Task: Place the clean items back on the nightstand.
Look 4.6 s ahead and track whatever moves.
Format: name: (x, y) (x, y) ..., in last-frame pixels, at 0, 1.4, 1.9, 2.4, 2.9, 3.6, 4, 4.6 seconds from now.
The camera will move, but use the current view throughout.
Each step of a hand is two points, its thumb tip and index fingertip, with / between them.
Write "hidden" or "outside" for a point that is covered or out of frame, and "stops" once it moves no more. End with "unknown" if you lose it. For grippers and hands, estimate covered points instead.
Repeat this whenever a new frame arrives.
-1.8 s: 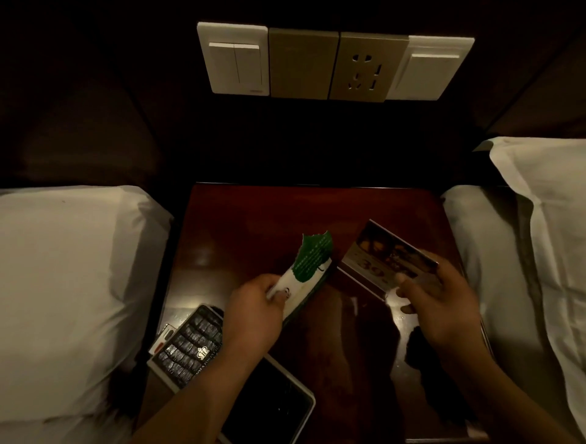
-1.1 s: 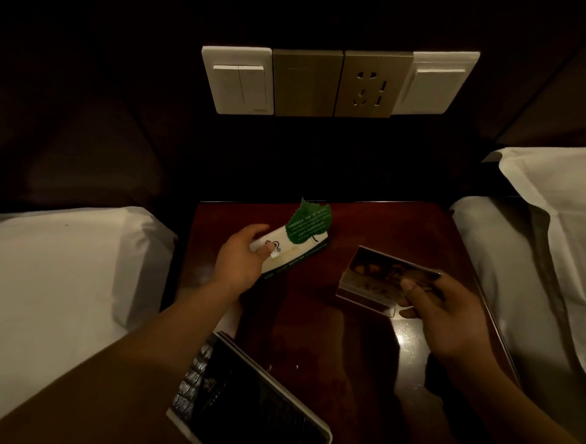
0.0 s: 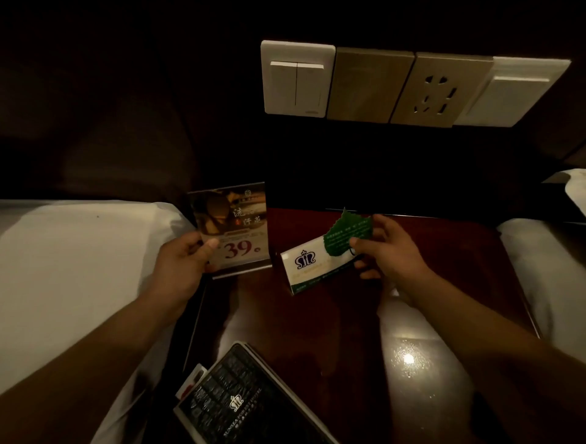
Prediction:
white card sign with green leaf: (327, 256) (347, 215) (350, 215) (347, 211) stops
acrylic price stand marked 39: (233, 229) (254, 199) stops
black leather hotel folder: (256, 417) (256, 417) (256, 417) (256, 417) (256, 417) (256, 417) (272, 416) (265, 373)
left hand: (212, 240)/(223, 242) (235, 207)/(243, 207) (234, 213)/(241, 205) (235, 222)/(234, 205) (238, 224)/(235, 205) (201, 263)/(197, 234) outside/(204, 414) (247, 403)/(240, 372)
right hand: (352, 243)/(367, 215) (378, 216)/(377, 208) (381, 217)/(380, 209) (376, 218)/(373, 209) (372, 220)/(370, 212) (375, 239)/(383, 224) (348, 346)/(344, 336) outside/(292, 401)

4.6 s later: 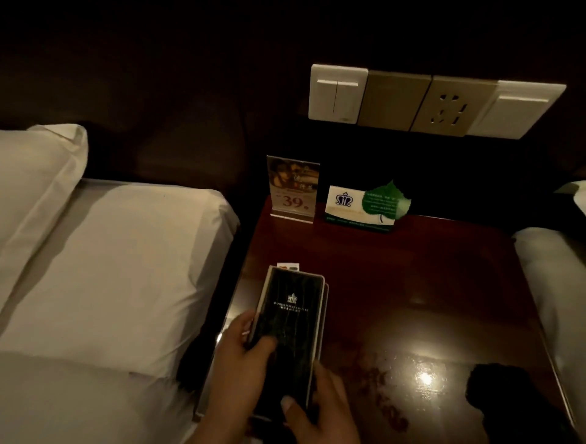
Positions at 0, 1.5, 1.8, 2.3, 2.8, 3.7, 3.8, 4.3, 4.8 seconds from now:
black leather hotel folder: (286, 343) (270, 338) (269, 339) (268, 342) (268, 341) (268, 342) (265, 338) (263, 340) (261, 342)
left hand: (276, 339)/(274, 313) (271, 352)/(249, 300) (273, 375)/(249, 309) (285, 380)/(239, 309) (325, 379)/(278, 306) (323, 382)/(293, 317) (308, 369)/(277, 306) (262, 378)/(238, 317) (260, 379)/(236, 318)
right hand: (281, 397)/(311, 348) (304, 333)/(302, 326) (293, 338)/(302, 321) (289, 349)/(305, 319) (298, 263)/(302, 283) (300, 279)/(312, 259) (316, 302)/(327, 283) (271, 377)/(305, 345) (274, 373)/(304, 339)

